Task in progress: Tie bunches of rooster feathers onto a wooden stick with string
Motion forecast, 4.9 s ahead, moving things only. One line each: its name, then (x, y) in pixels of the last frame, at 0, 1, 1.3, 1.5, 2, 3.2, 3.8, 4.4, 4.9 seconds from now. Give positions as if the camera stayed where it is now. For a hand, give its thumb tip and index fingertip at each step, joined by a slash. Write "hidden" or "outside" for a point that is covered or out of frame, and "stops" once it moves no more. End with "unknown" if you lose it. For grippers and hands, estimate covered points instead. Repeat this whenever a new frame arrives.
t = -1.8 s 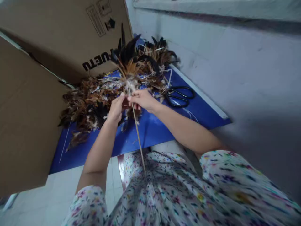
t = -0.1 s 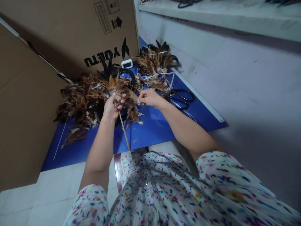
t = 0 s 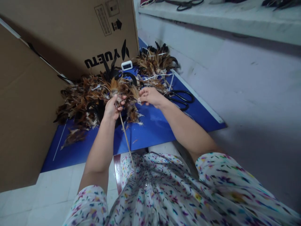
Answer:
wooden stick with tied feathers: (117, 102) (125, 103) (127, 103) (129, 104) (130, 103) (118, 102) (120, 102) (127, 105) (128, 107)
small brown feather bunch: (136, 95) (130, 92) (127, 92) (128, 92) (129, 91) hidden hidden hidden hidden
small brown feather bunch: hidden hidden hidden hidden hidden (141, 98) (134, 93) (130, 95) (131, 97)
left hand: (117, 94)/(121, 96) (126, 96)/(127, 99) (130, 99)/(130, 101) (130, 98)/(131, 101) (134, 98)/(132, 104) (117, 94)/(119, 98) (119, 94)/(121, 97) (128, 97)/(131, 100) (133, 99)/(132, 101)
right hand: (138, 100)/(138, 97) (131, 92)/(135, 93) (128, 95)/(131, 96) (128, 96)/(132, 97) (129, 96)/(132, 98) (141, 107)/(142, 106) (133, 95)/(136, 90) (130, 98)/(132, 98) (130, 98)/(133, 98)

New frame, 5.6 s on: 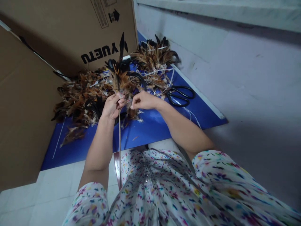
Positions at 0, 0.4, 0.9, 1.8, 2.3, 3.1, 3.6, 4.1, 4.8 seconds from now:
wooden stick with tied feathers: (119, 102) (118, 101) (120, 99) (128, 102) (127, 103) (128, 101) (129, 97) (136, 96) (136, 97)
small brown feather bunch: (134, 114) (132, 113) (132, 92) (132, 93) (131, 94) hidden hidden hidden hidden
left hand: (122, 92)/(121, 96) (120, 93)/(119, 95) (123, 94)/(122, 97) (132, 96)/(130, 99) (133, 95)/(129, 100) (134, 96)/(131, 98) (133, 98)/(133, 95) (142, 97)/(138, 95) (137, 95)/(140, 100)
right hand: (131, 108)/(133, 108) (138, 118)/(140, 118) (132, 96)/(135, 94) (133, 98)/(133, 95) (132, 101)/(132, 96) (130, 97)/(133, 97) (128, 88)/(127, 93) (134, 80)/(131, 89) (131, 82)/(127, 93)

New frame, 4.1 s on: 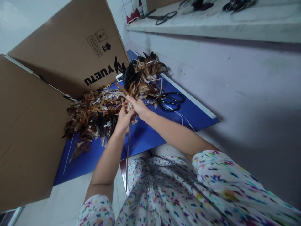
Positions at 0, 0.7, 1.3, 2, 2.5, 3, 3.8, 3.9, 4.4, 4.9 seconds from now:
wooden stick with tied feathers: (130, 108) (130, 109) (129, 113) (128, 113) (117, 112) (106, 111) (119, 113) (119, 113) (123, 115) (125, 117)
small brown feather bunch: hidden hidden hidden hidden hidden (127, 113) (121, 102) (124, 104) (126, 108) (127, 111)
left hand: (135, 109)/(132, 107) (130, 107)/(134, 111) (129, 109)/(132, 112) (129, 109)/(129, 113) (118, 105)/(117, 110) (106, 103)/(105, 109) (122, 107)/(118, 112) (123, 108)/(119, 112) (126, 110)/(124, 113) (128, 113)/(126, 114)
right hand: (126, 95)/(125, 103) (124, 98)/(122, 106) (123, 102)/(121, 111) (122, 103)/(121, 112) (123, 98)/(123, 106) (130, 117)/(127, 116) (129, 103)/(125, 102) (130, 102)/(125, 102) (128, 106)/(124, 105) (130, 110)/(126, 109)

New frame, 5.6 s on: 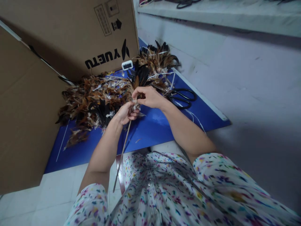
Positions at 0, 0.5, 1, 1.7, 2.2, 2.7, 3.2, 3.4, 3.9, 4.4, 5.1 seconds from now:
wooden stick with tied feathers: (132, 109) (132, 108) (119, 102) (115, 102) (123, 104) (131, 108) stops
small brown feather bunch: hidden hidden hidden (138, 96) (135, 92) (132, 97) (133, 97) (132, 98) (132, 97) (132, 98) hidden
white string: hidden hidden (132, 105) (130, 106) (137, 103) hidden hidden hidden hidden hidden (138, 103)
left hand: (137, 103)/(136, 106) (140, 104)/(134, 107) (124, 96)/(119, 101) (119, 95)/(115, 99) (129, 99)/(126, 101) (137, 104)/(134, 107) (139, 105)/(136, 107) (140, 105)/(137, 107) (140, 106)/(137, 108) (140, 105)/(136, 108) (139, 104)/(136, 108)
right hand: (139, 101)/(133, 99) (138, 98)/(135, 95) (144, 86)/(142, 86) (138, 97)/(137, 98) (137, 92)/(143, 91) (133, 94)/(134, 92) (133, 93)/(129, 92) (134, 93)/(129, 93) (133, 94)/(132, 91) (135, 95)/(129, 93) (138, 99)/(144, 106)

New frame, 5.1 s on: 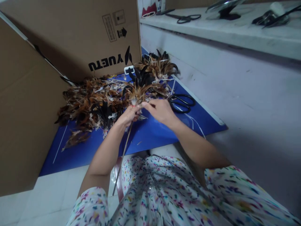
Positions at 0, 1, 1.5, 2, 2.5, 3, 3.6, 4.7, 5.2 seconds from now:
wooden stick with tied feathers: (135, 109) (138, 108) (137, 109) (137, 109) (137, 109) (139, 111) (139, 110) (115, 103) (116, 104)
white string: (142, 105) hidden hidden hidden hidden hidden hidden (133, 106) (135, 107)
left hand: (141, 107)/(139, 111) (138, 103)/(139, 104) (145, 106)/(140, 110) (143, 109)/(139, 113) (146, 108)/(139, 112) (146, 110)/(140, 111) (147, 111)/(142, 109) (119, 99)/(112, 102) (121, 100)/(114, 103)
right hand: (142, 101)/(147, 109) (137, 95)/(136, 105) (135, 98)/(136, 107) (136, 100)/(135, 108) (136, 100)/(137, 108) (134, 101)/(136, 107) (134, 99)/(138, 106) (136, 101)/(132, 100) (139, 100)/(138, 100)

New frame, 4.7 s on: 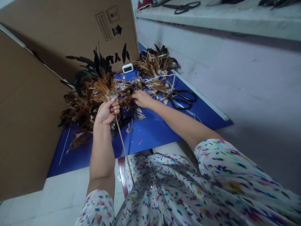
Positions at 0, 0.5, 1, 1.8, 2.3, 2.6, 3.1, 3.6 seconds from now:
wooden stick with tied feathers: (113, 104) (114, 105) (125, 108) (128, 109) (129, 109) (129, 109) stops
small brown feather bunch: (133, 95) (136, 94) (136, 97) (128, 99) (128, 100) (128, 100) (129, 97) hidden
white string: (132, 106) (134, 107) (138, 105) (140, 104) (141, 104) (141, 104) (141, 103) (136, 105)
left hand: (117, 99)/(111, 103) (119, 101)/(113, 104) (130, 104)/(123, 105) (136, 107)/(131, 108) (137, 109)/(131, 110) (137, 107)/(131, 110) (137, 104)/(130, 109) (138, 105)/(134, 107)
right hand: (136, 100)/(131, 100) (138, 99)/(136, 99) (136, 95)/(137, 92) (131, 96)/(126, 97) (130, 98)/(125, 97) (130, 100)/(125, 98) (131, 94)/(126, 93) (134, 102)/(139, 106)

